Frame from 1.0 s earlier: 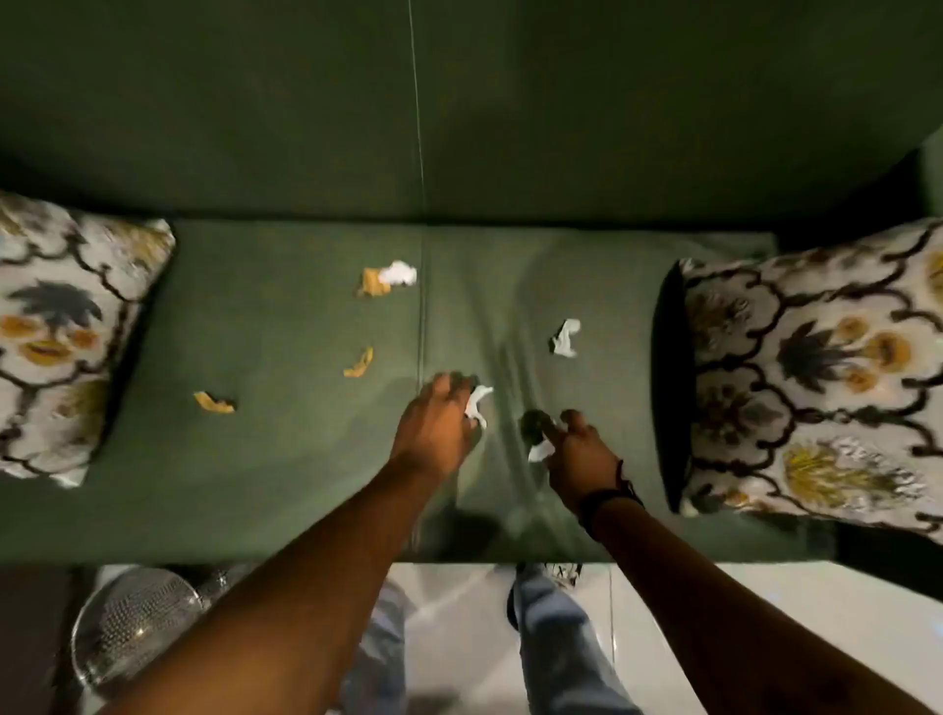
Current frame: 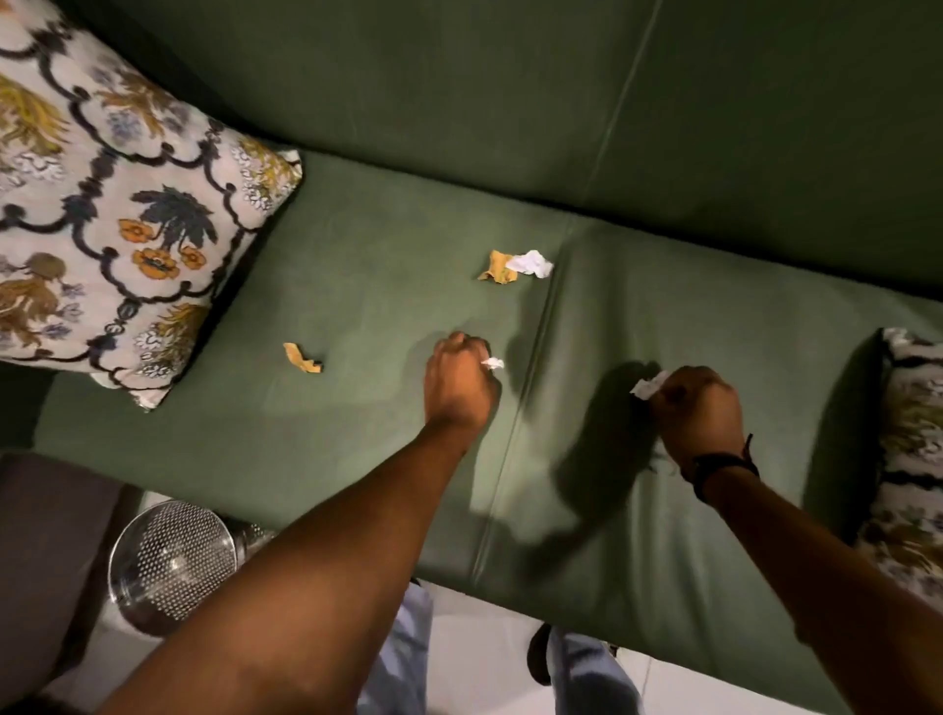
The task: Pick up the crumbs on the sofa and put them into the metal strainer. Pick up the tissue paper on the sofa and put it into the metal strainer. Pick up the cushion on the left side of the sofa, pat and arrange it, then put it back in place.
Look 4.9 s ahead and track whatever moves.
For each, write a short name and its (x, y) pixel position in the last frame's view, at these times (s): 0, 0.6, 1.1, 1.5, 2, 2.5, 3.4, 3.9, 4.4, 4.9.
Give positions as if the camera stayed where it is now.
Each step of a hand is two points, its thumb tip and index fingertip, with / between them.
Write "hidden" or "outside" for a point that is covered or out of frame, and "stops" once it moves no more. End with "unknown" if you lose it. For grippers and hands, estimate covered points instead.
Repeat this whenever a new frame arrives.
curved yellow-brown crumb: (302, 358) (273, 359) (251, 360) (163, 480) (128, 570) hidden hidden hidden hidden hidden
wide yellow-brown crumb: (498, 267) (501, 259) (495, 260) (260, 440) (167, 542) hidden hidden hidden hidden hidden
crumpled white tissue: (530, 264) (530, 264) (530, 264) (530, 264) (530, 264) (530, 264) (331, 366) hidden hidden hidden
white tissue scrap: (494, 363) (315, 353) (291, 361) (202, 475) hidden hidden hidden hidden hidden hidden
white tissue scrap: (648, 386) (421, 302) (299, 390) (182, 474) (123, 579) hidden hidden hidden hidden hidden
floral patterned cushion: (111, 206) (111, 206) (111, 206) (111, 206) (111, 206) (111, 206) (111, 206) (111, 206) (168, 173) (276, 138)
left hand: (477, 373)/(488, 368) (320, 352)/(286, 349) (286, 356)/(286, 371) (209, 472)/(204, 493) (154, 601)/(161, 580) (352, 392)/(305, 353) (251, 438)/(207, 429) (67, 566)/(45, 559) outside (38, 223)/outside
right hand: (652, 386)/(657, 392) (446, 294)/(466, 269) (479, 280)/(486, 283) (252, 456)/(254, 461) (181, 568)/(180, 549) (466, 308)/(468, 278) (337, 369)/(345, 370) (94, 553)/(121, 546) (97, 90)/(155, 100) (167, 42)/(201, 51)

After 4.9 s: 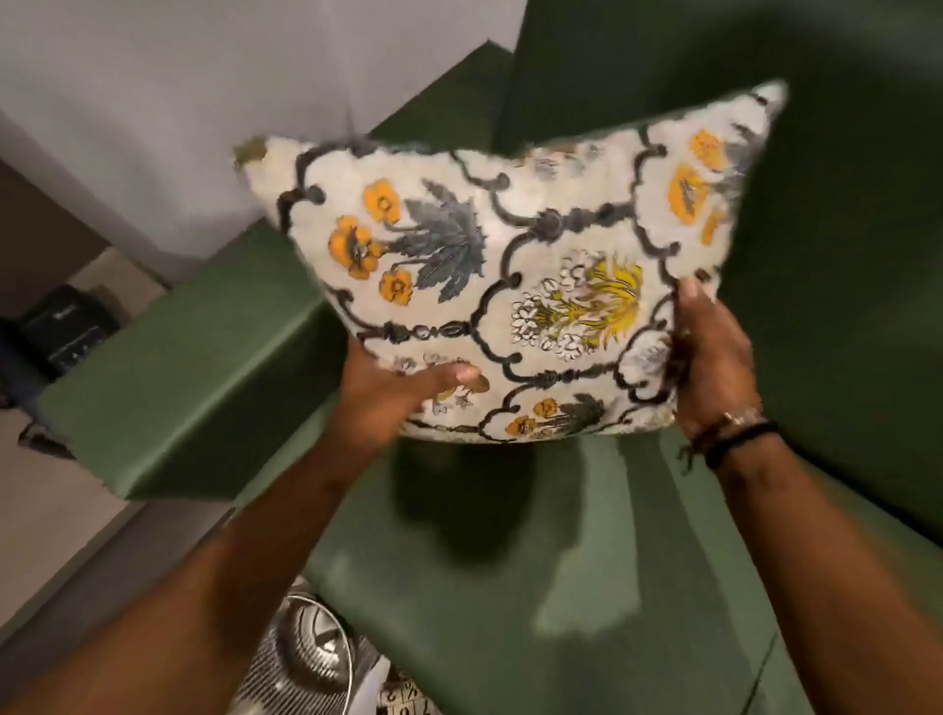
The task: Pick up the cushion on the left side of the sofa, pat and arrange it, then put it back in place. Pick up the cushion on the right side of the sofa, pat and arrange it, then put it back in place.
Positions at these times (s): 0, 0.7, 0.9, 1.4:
left hand: (472, 376)/(426, 305) (682, 529)/(632, 487) outside outside
right hand: (672, 288)/(655, 282) outside outside outside

